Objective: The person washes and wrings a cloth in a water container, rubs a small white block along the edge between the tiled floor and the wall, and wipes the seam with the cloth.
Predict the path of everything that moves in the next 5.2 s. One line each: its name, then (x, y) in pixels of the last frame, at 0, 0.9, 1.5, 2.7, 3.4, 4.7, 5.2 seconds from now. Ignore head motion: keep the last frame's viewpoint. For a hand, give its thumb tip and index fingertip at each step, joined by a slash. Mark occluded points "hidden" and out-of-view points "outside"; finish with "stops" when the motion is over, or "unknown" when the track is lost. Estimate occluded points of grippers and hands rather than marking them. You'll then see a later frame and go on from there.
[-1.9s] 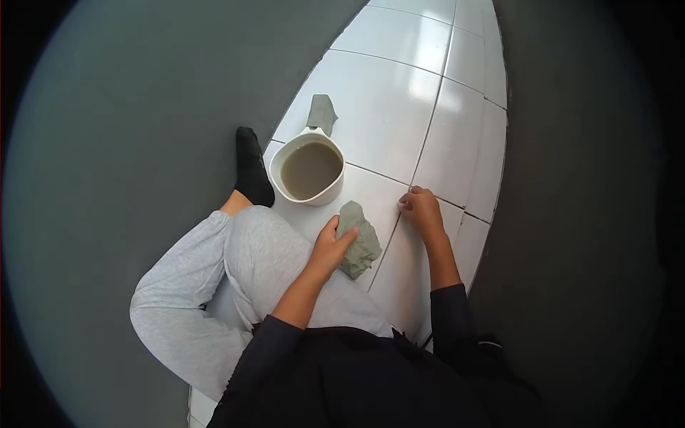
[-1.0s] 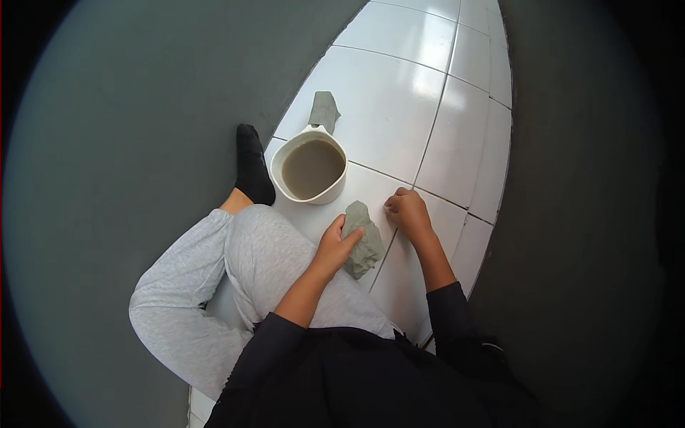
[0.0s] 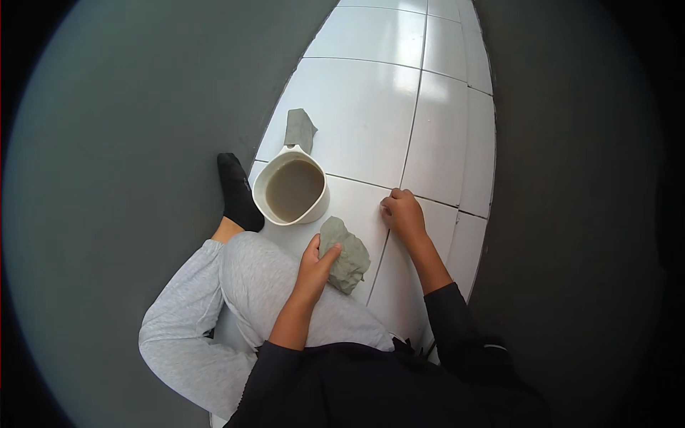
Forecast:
gray-green cleaning cloth: (346, 257) (357, 258) (363, 268) (361, 271) (358, 268) stops
small white block: (382, 209) (394, 203) (402, 243) (401, 201) (392, 236) (396, 221) (396, 224)
left hand: (340, 245)/(341, 237) (354, 245)/(352, 234) (360, 254)/(360, 241) (359, 258)/(358, 246) (355, 256)/(355, 244) stops
right hand: (388, 212)/(388, 210) (396, 203)/(396, 199) (399, 247)/(402, 235) (403, 204)/(405, 199) (393, 243)/(394, 236) (400, 223)/(400, 217) (398, 227)/(399, 222)

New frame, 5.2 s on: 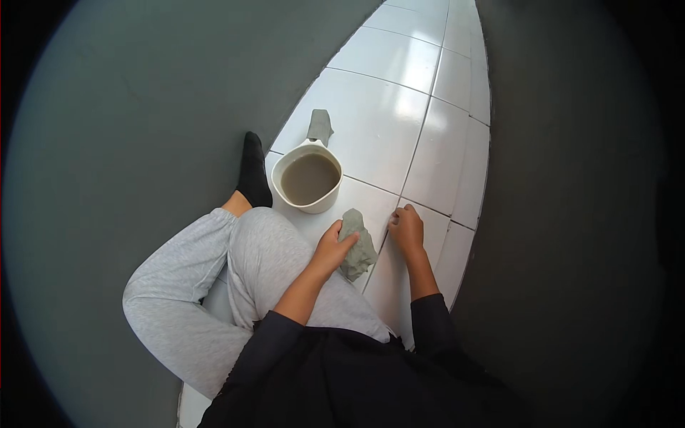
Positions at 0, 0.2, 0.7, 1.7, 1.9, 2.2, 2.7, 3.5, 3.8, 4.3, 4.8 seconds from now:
small white block: (393, 219) (383, 241) (381, 256) (396, 217) (378, 268) (396, 215) (389, 237) (398, 213) (376, 276) (383, 253) (393, 216)
left hand: (357, 234)/(355, 226) (357, 229)/(356, 223) (355, 227)/(355, 222) (347, 225)/(346, 223) (347, 227)/(347, 224) (345, 227)/(345, 224) (347, 230)/(348, 228) stops
right hand: (394, 222)/(396, 218) (385, 240)/(386, 235) (382, 257)/(384, 252) (397, 220)/(399, 219) (380, 268)/(381, 267) (398, 217)/(400, 215) (390, 242)/(392, 240) (399, 215)/(401, 212) (379, 276)/(380, 275) (387, 254)/(388, 250) (396, 218)/(398, 214)

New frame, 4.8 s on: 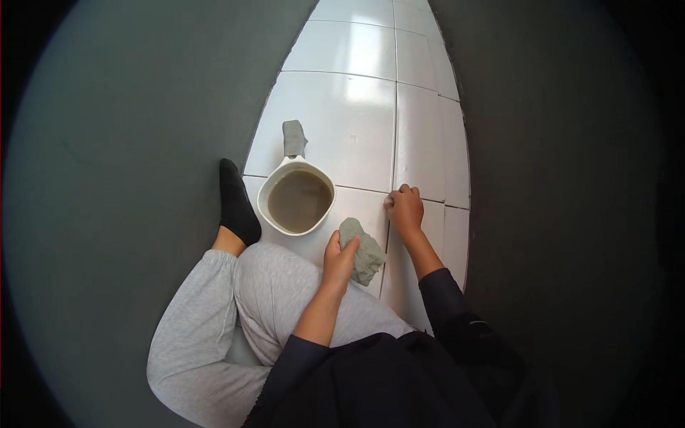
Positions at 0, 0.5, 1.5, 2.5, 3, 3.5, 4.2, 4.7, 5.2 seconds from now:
gray-green cleaning cloth: (363, 252) (364, 253) hidden (379, 258) (386, 255) (385, 215) (382, 183) (364, 196) (319, 191)
right hand: (390, 203)/(391, 198) (389, 203)/(390, 201) (387, 257)/(386, 254) (431, 239)/(433, 227) (430, 229)/(434, 217) (432, 227)/(435, 216) (430, 225)/(433, 215) (427, 226)/(429, 215) (400, 218)/(401, 202)

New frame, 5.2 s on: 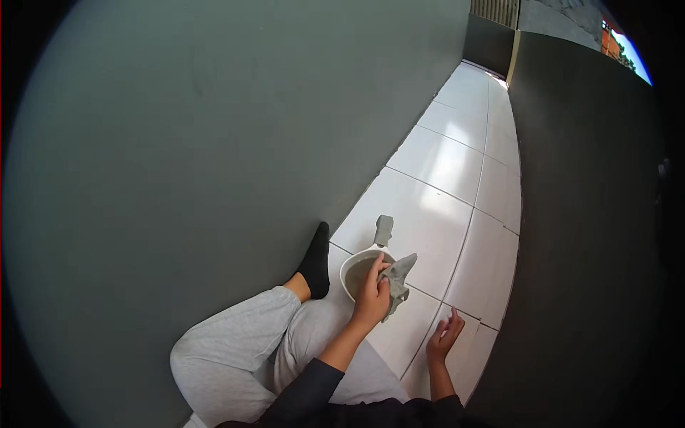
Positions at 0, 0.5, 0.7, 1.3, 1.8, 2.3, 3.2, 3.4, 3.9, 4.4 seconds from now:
gray-green cleaning cloth: (397, 280) (387, 275) (384, 273) (375, 268) hidden hidden (375, 265) (378, 265) (378, 262) (373, 266)
left hand: (385, 281)/(382, 255) (372, 276)/(367, 267) (371, 277)/(370, 263) (369, 273)/(373, 267) (369, 272)/(373, 265) (370, 274)/(371, 269) (369, 269)/(374, 255) (372, 273)/(373, 259) (374, 271)/(368, 260) (365, 273)/(371, 255)
right hand: (443, 321)/(449, 309) (379, 284)/(378, 277) (377, 282)/(379, 282) (378, 278)/(379, 276) (377, 273)/(378, 270) (379, 274)/(380, 272) (377, 272)/(382, 263) (379, 272)/(384, 262) (387, 266)/(389, 257) (379, 275)/(382, 277)

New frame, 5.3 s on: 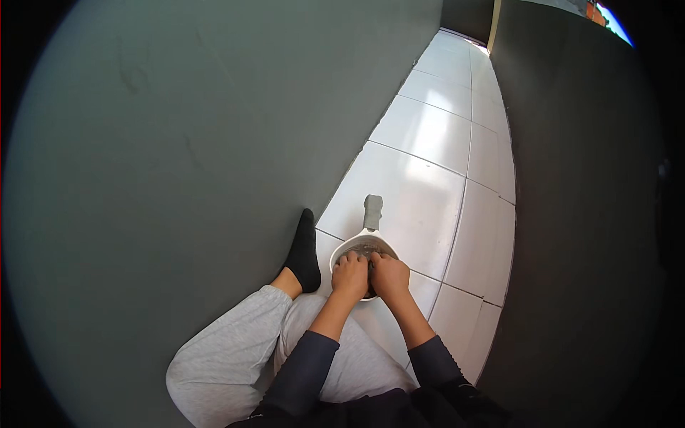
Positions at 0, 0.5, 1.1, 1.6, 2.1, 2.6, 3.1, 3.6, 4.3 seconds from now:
left hand: (361, 274)/(361, 261) (370, 270)/(367, 244) (363, 272)/(363, 265) (363, 267)/(365, 256) (360, 261)/(360, 254) (374, 254)/(362, 263) (373, 252)/(364, 267) (376, 256)/(368, 265) (370, 271)/(366, 248)
right hand: (375, 266)/(374, 261) (376, 260)/(377, 257) (376, 262)/(378, 254) (377, 260)/(378, 253) (379, 259)/(380, 249) (378, 257)/(380, 252) (377, 256)/(380, 251) (375, 257)/(378, 255) (417, 322)/(421, 307)

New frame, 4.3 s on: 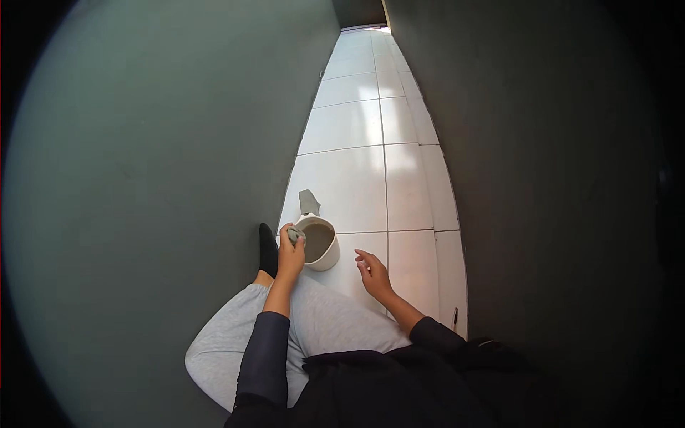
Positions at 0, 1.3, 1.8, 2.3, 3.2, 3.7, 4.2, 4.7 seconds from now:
gray-green cleaning cloth: (295, 234) (246, 249) (269, 247) (296, 250) (294, 250) (293, 253) (287, 265) (277, 271)
white water dipper with gray-wrapped handle: (317, 243) (335, 244) (386, 252) (354, 259) (372, 251) (396, 249) (389, 253) (389, 253)
left hand: (301, 238)/(293, 224) (246, 246)/(240, 237) (270, 245)/(264, 235) (296, 248)/(295, 239) (290, 247)/(287, 240) (288, 252)/(288, 243) (286, 266)/(284, 255) (270, 269)/(272, 264)
right hand: (358, 263)/(357, 251) (351, 242)/(357, 244) (408, 253)/(409, 256) (375, 256)/(382, 252) (397, 244)/(397, 237) (421, 238)/(423, 238) (390, 200)/(395, 194) (287, 236)/(286, 232)

